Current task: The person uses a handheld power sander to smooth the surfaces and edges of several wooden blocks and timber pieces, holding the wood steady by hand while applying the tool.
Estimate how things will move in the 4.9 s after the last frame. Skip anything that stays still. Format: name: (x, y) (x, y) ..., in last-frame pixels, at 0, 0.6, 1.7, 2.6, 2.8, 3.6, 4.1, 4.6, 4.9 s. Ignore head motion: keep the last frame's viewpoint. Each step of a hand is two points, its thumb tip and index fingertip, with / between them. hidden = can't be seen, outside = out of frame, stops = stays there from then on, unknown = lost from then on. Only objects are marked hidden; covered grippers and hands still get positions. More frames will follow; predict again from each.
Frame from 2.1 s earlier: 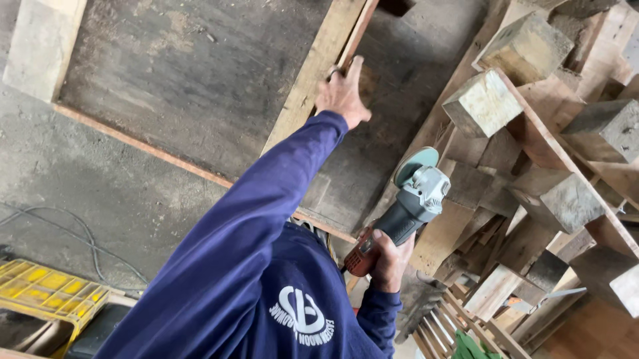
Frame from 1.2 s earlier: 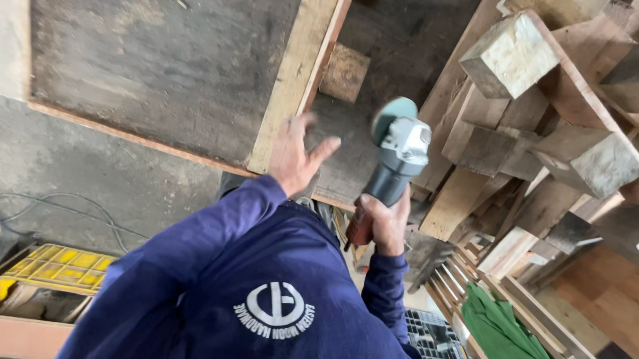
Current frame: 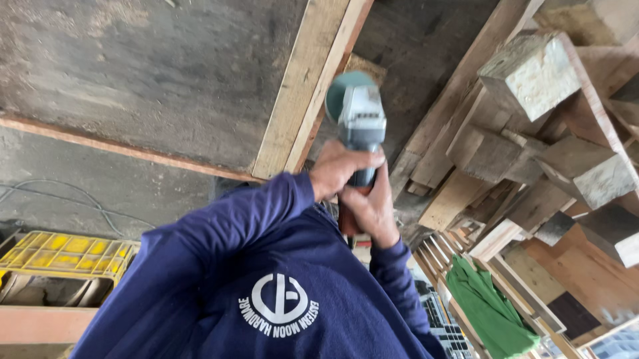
angle grinder with sanding disc: (361, 142) (356, 145) (384, 148) (363, 138) (359, 160) (365, 143) (365, 153) stops
left hand: (376, 159)/(374, 156) (378, 156)/(375, 151) (399, 169)/(395, 169) (378, 159)/(375, 155) (379, 174)/(377, 166) (379, 168)/(377, 165) (383, 166)/(379, 161) (383, 173)/(381, 168) (384, 171)/(382, 169)
right hand: (343, 190)/(368, 148) (340, 186)/(362, 145) (363, 197)/(380, 166) (347, 191)/(369, 150) (342, 203)/(370, 156) (344, 193)/(364, 162) (345, 193)/(367, 158) (347, 200)/(369, 166) (348, 199)/(368, 169)

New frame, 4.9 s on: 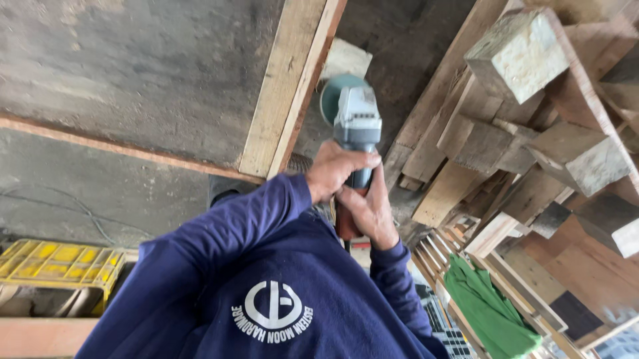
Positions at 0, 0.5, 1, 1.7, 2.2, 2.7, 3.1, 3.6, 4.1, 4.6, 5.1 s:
angle grinder with sanding disc: (357, 142) (358, 137) (354, 140) (347, 147) (352, 148) (370, 151) (372, 132) (376, 117) (364, 125) (353, 164) (316, 227)
left hand: (373, 161)/(372, 159) (374, 152)/(374, 150) (375, 155)/(375, 147) (365, 162)/(365, 152) (367, 164)/(366, 153) (384, 167)/(383, 158) (386, 153)/(383, 147) (393, 134)/(391, 133) (389, 132)/(386, 128) (371, 178)/(370, 174) (332, 241)/(332, 233)
right hand: (338, 190)/(358, 160) (340, 183)/(359, 151) (337, 182)/(368, 136) (333, 188)/(365, 143) (334, 190)/(369, 144) (348, 191)/(379, 151) (353, 180)/(373, 144) (359, 166)/(375, 134) (353, 170)/(370, 130) (340, 210)/(357, 175) (301, 269)/(326, 226)

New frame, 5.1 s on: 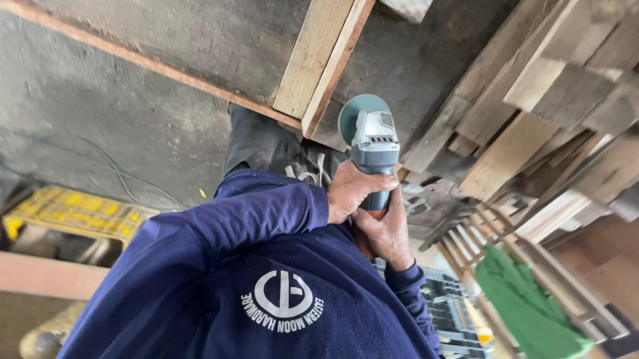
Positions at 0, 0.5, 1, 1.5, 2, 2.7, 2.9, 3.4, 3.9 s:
angle grinder with sanding disc: (374, 166) (345, 180) (339, 169) (341, 163) (344, 177) (346, 186) (346, 176) (330, 186) (332, 180)
left hand: (392, 181)/(392, 175) (358, 197)/(359, 189) (352, 186)/(353, 177) (353, 185)/(352, 181) (360, 194)/(361, 187) (360, 202)/(360, 197) (355, 196)/(356, 192) (346, 199)/(346, 192) (345, 199)/(345, 196)
right hand: (354, 208)/(384, 169) (322, 218)/(350, 186) (317, 210)/(345, 173) (317, 210)/(343, 177) (321, 215)/(348, 186) (324, 222)/(350, 191) (320, 218)/(344, 192) (311, 223)/(342, 185) (309, 223)/(339, 186)

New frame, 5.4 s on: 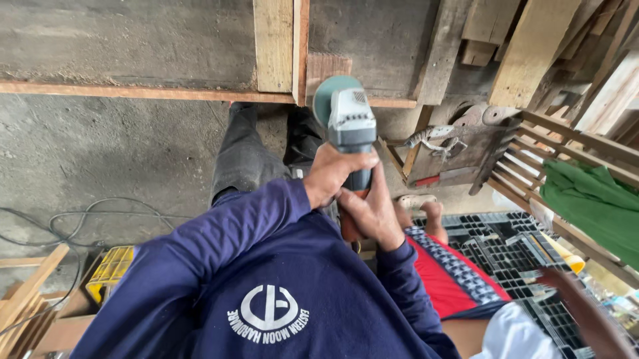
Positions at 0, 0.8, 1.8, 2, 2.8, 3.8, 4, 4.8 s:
angle grinder with sanding disc: (353, 144) (355, 124) (339, 143) (334, 116) (327, 177) (375, 167) (391, 175) (486, 14)
left hand: (371, 160)/(371, 154) (374, 137)/(374, 131) (359, 162)/(359, 150) (353, 131)/(357, 128) (345, 192)/(345, 180) (385, 187)/(389, 173) (399, 200)/(404, 176) outside
right hand: (340, 192)/(363, 153) (342, 174)/(370, 122) (326, 195)/(354, 143) (323, 171)/(349, 118) (314, 223)/(343, 176) (346, 204)/(385, 170) (353, 201)/(383, 175) (453, 44)/(469, 16)

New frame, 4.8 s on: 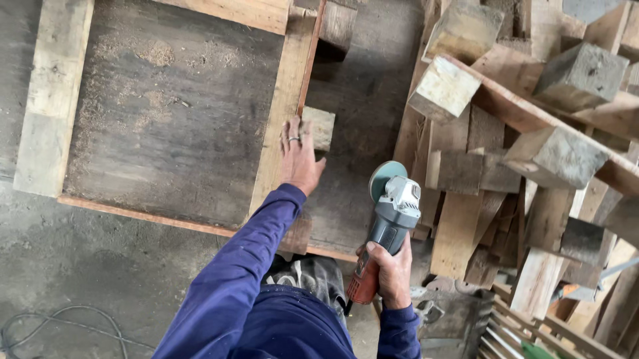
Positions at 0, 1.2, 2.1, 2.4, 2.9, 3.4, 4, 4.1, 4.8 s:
angle grinder with sanding disc: (389, 227) (384, 169) (353, 87) (349, 73) (349, 52) (350, 37) (351, 35) (352, 34) (357, 29)
left hand: (323, 159)/(305, 117) (306, 176)/(294, 156) (365, 95)/(366, 93) (364, 83)/(365, 85) (366, 62)/(371, 67) (366, 47)/(371, 56) (367, 42)/(372, 51) (366, 41)/(373, 51) (370, 37)/(376, 49)
right hand: (372, 244)/(383, 224) (367, 197)/(378, 178) (342, 118)/(357, 86) (339, 108)/(361, 71) (340, 85)/(361, 43) (339, 73)/(360, 32) (344, 73)/(362, 34) (343, 71)/(364, 32) (346, 71)/(369, 26)

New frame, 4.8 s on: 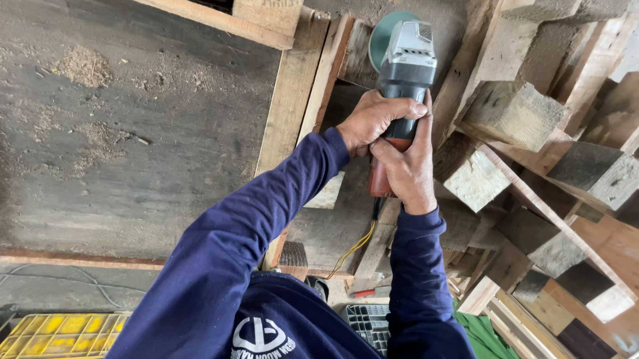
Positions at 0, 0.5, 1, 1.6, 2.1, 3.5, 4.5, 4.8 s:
angle grinder with sanding disc: (404, 90) (395, 101) (402, 116) (397, 117) (404, 91) (372, 123) (366, 107) (370, 140)
left hand: (418, 110)/(418, 113) (406, 128)/(403, 129) (417, 137)/(415, 133) (417, 133)/(417, 125) (416, 114)/(415, 114) (390, 140)/(389, 135) (381, 131)/(381, 126) (387, 161)/(385, 149)
right hand: (378, 147)/(420, 91) (373, 160)/(409, 104) (382, 165)/(408, 118) (382, 163)/(415, 107) (382, 149)/(412, 100) (357, 173)/(385, 120) (352, 163)/(382, 105) (355, 189)/(385, 130)

